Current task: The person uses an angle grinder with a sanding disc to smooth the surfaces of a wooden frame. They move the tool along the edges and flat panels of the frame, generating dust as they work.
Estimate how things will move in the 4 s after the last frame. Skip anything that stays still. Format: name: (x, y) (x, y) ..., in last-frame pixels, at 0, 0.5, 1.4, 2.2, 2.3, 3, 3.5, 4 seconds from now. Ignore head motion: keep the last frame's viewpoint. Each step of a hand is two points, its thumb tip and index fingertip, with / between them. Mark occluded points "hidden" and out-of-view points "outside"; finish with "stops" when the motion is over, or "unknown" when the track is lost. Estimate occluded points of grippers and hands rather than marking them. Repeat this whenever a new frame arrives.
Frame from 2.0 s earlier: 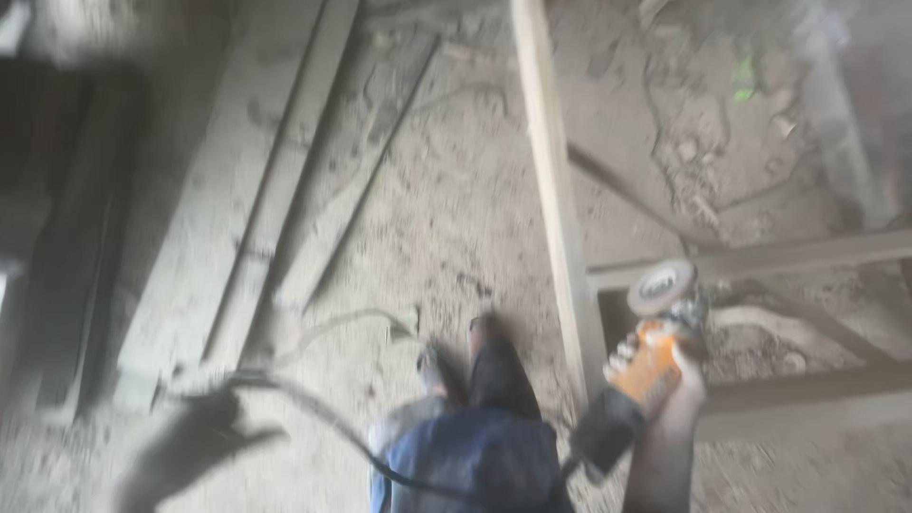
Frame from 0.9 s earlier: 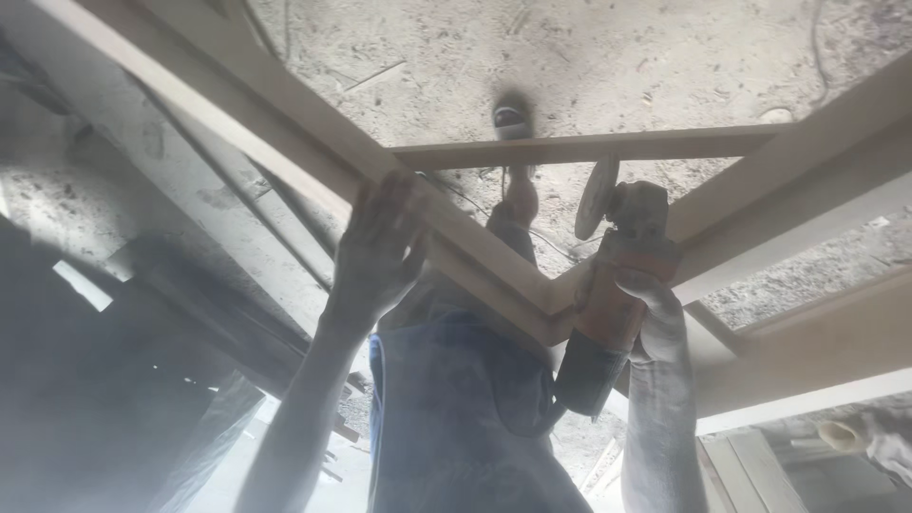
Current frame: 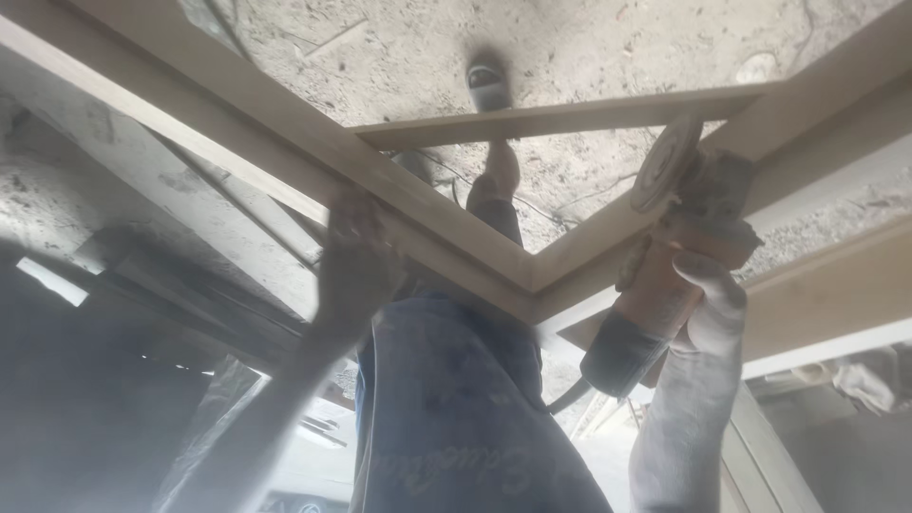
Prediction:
orange and black corded angle grinder: (670, 274) (653, 281) (599, 308) (132, 217) (59, 184) outside outside outside
left hand: (400, 237)/(369, 197) (518, 348)/(531, 318) (258, 165)/(241, 112) (147, 152)/(100, 90) (105, 127)/(55, 59) outside outside outside
right hand: (678, 263)/(650, 238) (656, 266)/(631, 242) (611, 278)/(592, 252) (72, 190)/(97, 148) outside/(22, 113) outside outside outside

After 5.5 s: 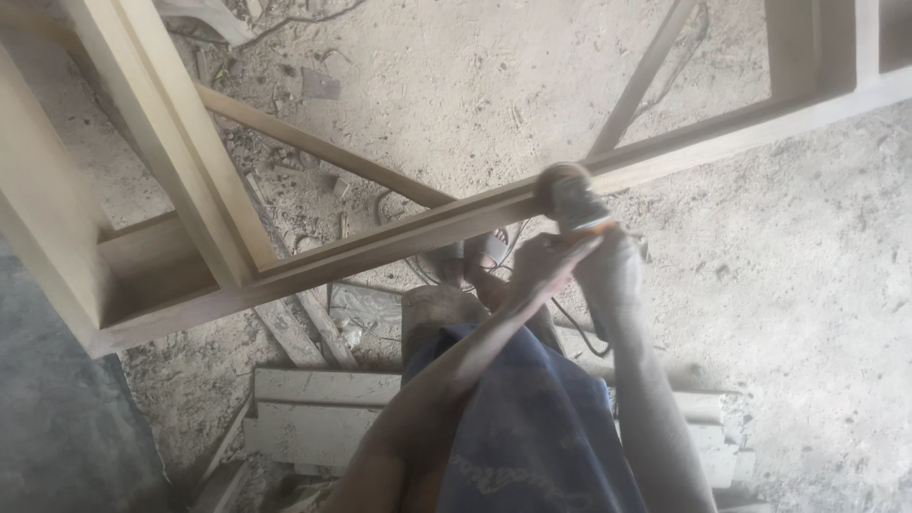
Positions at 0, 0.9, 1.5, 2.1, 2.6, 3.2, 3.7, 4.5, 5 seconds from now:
orange and black corded angle grinder: (590, 228) (578, 241) (695, 187) (490, 252) (493, 256) (648, 208) (764, 169) (856, 141) (666, 203)
left hand: (595, 235)/(577, 260) (581, 250)/(557, 254) (704, 197)/(673, 228) (490, 265)/(482, 268) (494, 271)/(488, 275) (651, 219)/(629, 234) (764, 182)/(727, 197) (857, 156)/(804, 179) (668, 214)/(640, 225)
right hand: (572, 236)/(575, 242) (548, 250)/(585, 248) (678, 199)/(686, 196) (474, 264)/(509, 257) (479, 270)/(512, 265) (607, 221)/(656, 218) (735, 172)/(762, 176) (829, 141)/(840, 151) (636, 222)/(681, 219)

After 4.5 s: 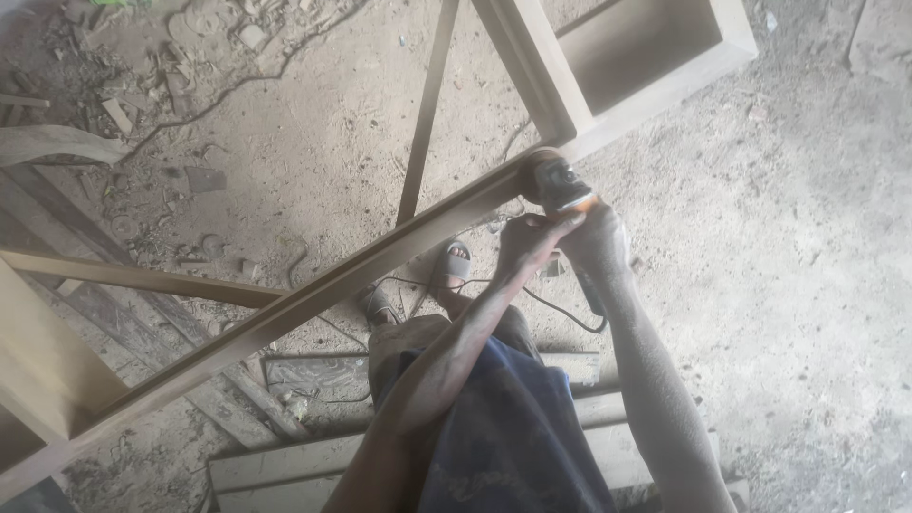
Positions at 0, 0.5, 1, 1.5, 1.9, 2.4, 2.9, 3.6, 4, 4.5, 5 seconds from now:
orange and black corded angle grinder: (576, 207) (428, 290) (429, 288) (572, 215) (541, 216) (587, 205) (569, 214) (584, 207) (468, 254) (288, 365) (435, 278)
left hand: (577, 221)/(561, 238) (428, 302)/(425, 306) (249, 339)/(219, 328) (202, 342)/(223, 356) (208, 339)/(228, 350) (199, 339)/(218, 350) (203, 337)/(218, 347) (174, 368)/(139, 370) (118, 416)/(74, 428) (122, 423)/(75, 428) (134, 428)/(81, 438)
right hand: (539, 217)/(565, 217) (392, 318)/(445, 302) (408, 308)/(433, 294) (550, 236)/(569, 223) (524, 235)/(541, 222) (569, 226)/(586, 208) (551, 236)/(564, 224) (562, 228)/(586, 220) (452, 274)/(470, 263) (291, 383)/(305, 366) (420, 307)/(437, 295)

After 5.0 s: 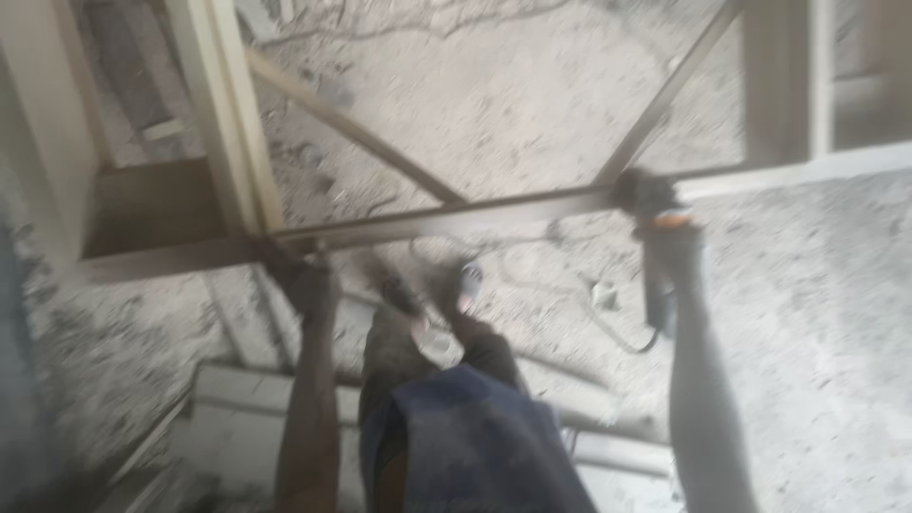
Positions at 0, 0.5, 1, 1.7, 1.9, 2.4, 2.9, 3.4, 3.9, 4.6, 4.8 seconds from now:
orange and black corded angle grinder: (665, 222) (478, 249) (335, 271) (261, 279) (301, 280) (407, 272) (515, 246) (348, 272) (233, 285) stops
left hand: (319, 250)/(261, 239) (408, 271)/(416, 277) (332, 278)/(326, 290) (252, 290)/(255, 307) (295, 284)/(293, 298) (400, 276)/(386, 303) (504, 248)/(506, 250) (344, 284)/(345, 282) (220, 289)/(234, 300) stops
right hand: (635, 244)/(651, 240) (457, 264)/(476, 260) (316, 280)/(337, 286) (236, 293)/(282, 284) (280, 291)/(315, 293) (387, 276)/(413, 286) (514, 276)/(524, 269) (332, 283)/(352, 287) (212, 298)/(252, 295) (217, 298)/(249, 293) (221, 295)/(253, 291)

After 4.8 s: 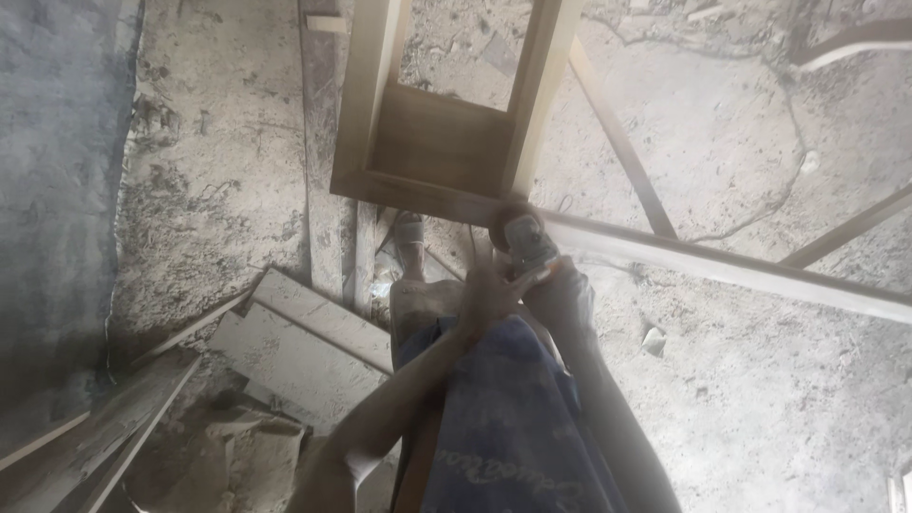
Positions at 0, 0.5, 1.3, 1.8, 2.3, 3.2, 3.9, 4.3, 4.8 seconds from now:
orange and black corded angle grinder: (539, 266) (521, 259) (514, 252) (533, 263) (552, 271) (459, 234) (400, 222) (369, 208) (395, 215)
left hand: (542, 274)/(528, 277) (521, 264)/(508, 275) (513, 258)/(502, 270) (536, 268)/(523, 277) (557, 274)/(542, 278) (458, 240)/(455, 255) (395, 228)/(396, 240) (366, 214)/(373, 228) (394, 218)/(398, 231)
right hand: (516, 272)/(539, 277) (502, 273)/(534, 266) (495, 262)/(518, 261) (506, 267)/(527, 280) (529, 273)/(551, 279) (437, 247)/(458, 247) (387, 237)/(421, 226) (349, 228)/(382, 208) (377, 234)/(398, 209)

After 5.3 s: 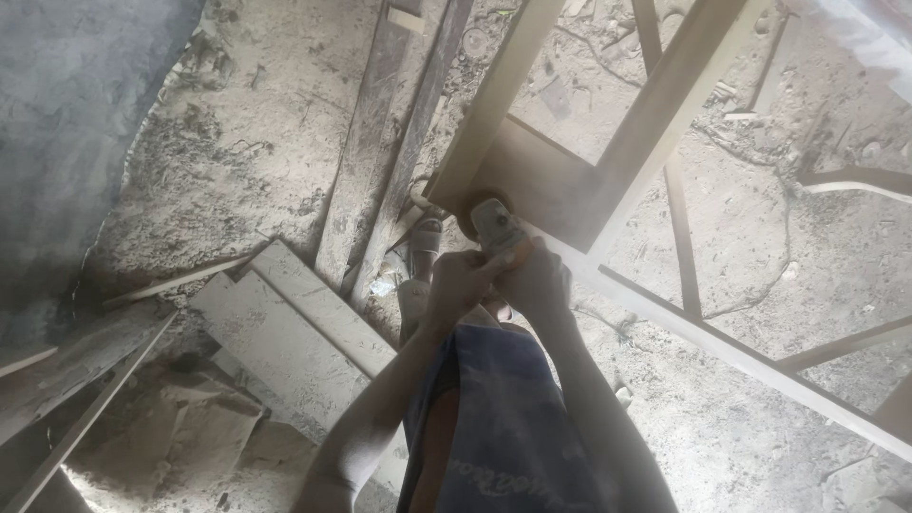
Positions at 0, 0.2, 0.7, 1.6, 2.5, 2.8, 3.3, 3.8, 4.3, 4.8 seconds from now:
orange and black corded angle grinder: (507, 249) (492, 246) (525, 263) (585, 297) (607, 320) (658, 348) (749, 404) (827, 436) (870, 478) (723, 465)
left hand: (506, 257)/(493, 262) (489, 252)/(477, 256) (528, 268)/(512, 274) (591, 304)/(566, 318) (611, 331)/(582, 331) (669, 360)/(634, 362) (644, 333)/(659, 301) (649, 341)/(665, 306) (674, 363)/(693, 328) (670, 357)/(696, 322)
right hand: (489, 263)/(518, 257) (477, 277)/(500, 244) (507, 274)/(527, 252) (567, 301)/(572, 313) (585, 315)/(612, 333) (640, 344)/(657, 359) (729, 402)/(734, 407) (806, 432)/(807, 441) (872, 465)/(852, 465) (725, 461)/(717, 450)

